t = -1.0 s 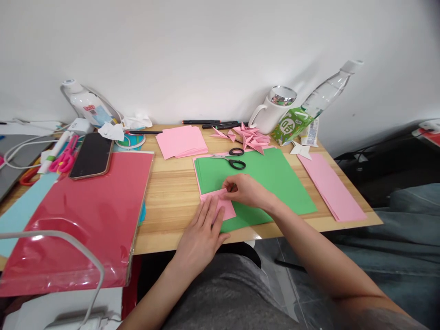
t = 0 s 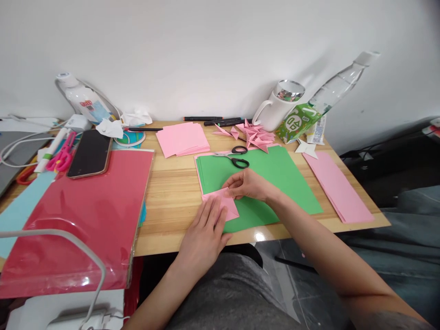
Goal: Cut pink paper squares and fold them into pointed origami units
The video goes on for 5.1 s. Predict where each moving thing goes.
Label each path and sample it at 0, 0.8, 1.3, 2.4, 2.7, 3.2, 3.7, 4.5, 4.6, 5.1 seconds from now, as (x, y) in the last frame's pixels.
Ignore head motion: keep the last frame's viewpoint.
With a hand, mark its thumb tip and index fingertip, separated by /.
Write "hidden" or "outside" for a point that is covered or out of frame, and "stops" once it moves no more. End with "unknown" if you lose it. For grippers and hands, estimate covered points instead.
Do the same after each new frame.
right hand: (221, 197)/(224, 192) (225, 188)/(224, 186) (232, 205)/(223, 202) (232, 205)/(223, 195) (232, 205)/(222, 193) (233, 205)/(223, 192) (232, 198)/(227, 189) (220, 197)/(225, 190) stops

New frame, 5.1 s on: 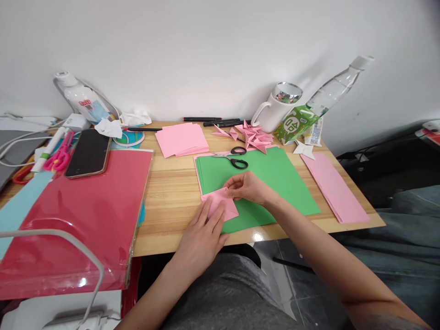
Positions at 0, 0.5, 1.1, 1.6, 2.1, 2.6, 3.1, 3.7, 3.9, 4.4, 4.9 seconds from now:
partly folded pink origami paper: (220, 204) (220, 205) (221, 204) (221, 205) (220, 204) (220, 205) (218, 207) (218, 207) (217, 208) (224, 210) (227, 212)
left hand: (229, 235)/(227, 211) (228, 235)/(226, 211) (235, 232)/(226, 210) (235, 234)/(231, 209) (237, 237)/(236, 210) (238, 238)/(239, 211) (219, 231)/(223, 215) (214, 226)/(215, 215) stops
right hand: (220, 197)/(224, 192) (225, 184)/(222, 185) (235, 201)/(226, 194) (230, 194)/(229, 194) (231, 201)/(229, 195) (227, 190)/(227, 187) (227, 210)/(220, 210) (227, 209)/(219, 204) (225, 210)/(212, 203) (228, 212)/(222, 204) (239, 214)/(230, 209)

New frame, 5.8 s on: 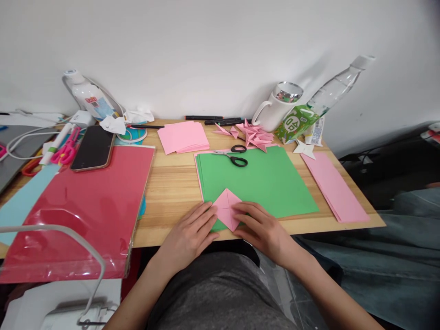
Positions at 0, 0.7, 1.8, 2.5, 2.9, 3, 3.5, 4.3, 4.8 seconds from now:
left hand: (219, 235)/(222, 217) (218, 235)/(222, 220) (214, 226)/(221, 220) (218, 213)/(222, 214) (220, 214)/(224, 218) (219, 214)/(224, 217) (218, 219)/(219, 208) (218, 212)/(221, 207) (218, 210)/(223, 208)
right hand: (237, 231)/(232, 221) (238, 228)/(232, 226) (231, 225)/(226, 223) (231, 219)/(227, 219) (230, 211)/(231, 215) (231, 210)/(231, 214) (230, 210)/(230, 213) (230, 209)/(227, 208) (230, 210)/(229, 205)

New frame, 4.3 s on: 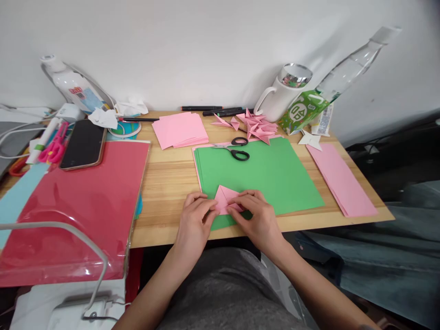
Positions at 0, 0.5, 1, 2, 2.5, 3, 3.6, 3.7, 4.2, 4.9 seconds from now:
left hand: (217, 209)/(221, 205) (218, 208)/(223, 205) (221, 210)/(231, 205) (217, 210)/(233, 203) (218, 210)/(227, 209) (213, 208)/(221, 200) (212, 208)/(217, 202) (212, 209)/(214, 208) (211, 211)/(212, 214) (209, 212)/(215, 218)
right hand: (230, 206)/(228, 205) (231, 207)/(230, 202) (233, 207)/(235, 206) (245, 205)/(240, 194) (230, 229)/(219, 213) (219, 236)/(214, 213) (223, 212)/(216, 211) (220, 209)/(216, 211) (218, 213)/(214, 216) (219, 211)/(216, 216)

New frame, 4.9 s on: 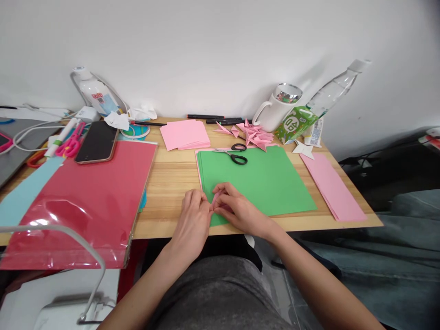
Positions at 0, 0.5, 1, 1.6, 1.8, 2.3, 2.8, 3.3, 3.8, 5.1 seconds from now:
partly folded pink origami paper: (218, 201) (220, 202) (218, 202) (220, 201) (220, 202) (219, 201) (219, 201) (219, 201) (220, 200) (227, 206)
left hand: (209, 209)/(214, 215) (204, 207)/(207, 214) (211, 237)/(219, 227) (208, 211)/(213, 213) (208, 210)/(213, 213) (206, 211)/(208, 217) (206, 211)/(208, 212) (208, 235)/(215, 223) (212, 228)/(222, 217) (225, 225)/(224, 205)
right hand: (218, 208)/(215, 213) (218, 208)/(217, 212) (217, 208)/(218, 214) (217, 210)/(219, 212) (218, 211)/(220, 214) (218, 209)/(221, 214) (220, 207)/(222, 213) (219, 207)/(222, 212) (218, 206)/(220, 211) (232, 194)/(228, 196)

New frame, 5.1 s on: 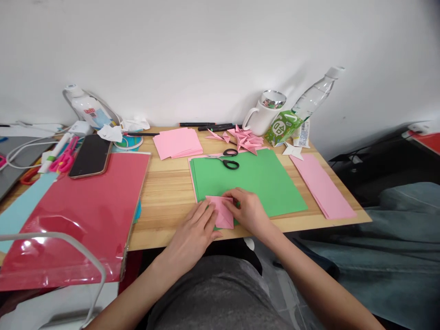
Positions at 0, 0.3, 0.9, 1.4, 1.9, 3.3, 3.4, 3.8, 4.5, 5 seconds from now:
left hand: (220, 232)/(219, 212) (217, 226)/(220, 212) (211, 222)/(220, 214) (211, 223)/(220, 212) (211, 222)/(220, 211) (214, 225)/(218, 212) (213, 225)/(219, 212) (210, 225)/(219, 212) (206, 225)/(219, 211) (209, 223)/(219, 213)
right hand: (226, 200)/(222, 202) (226, 205)/(219, 204) (228, 219)/(214, 208) (231, 223)/(216, 210) (230, 223)/(215, 208) (222, 203)/(205, 197) (222, 203)/(207, 198) (221, 204)/(210, 196) (229, 210)/(214, 202) (225, 208)/(219, 198)

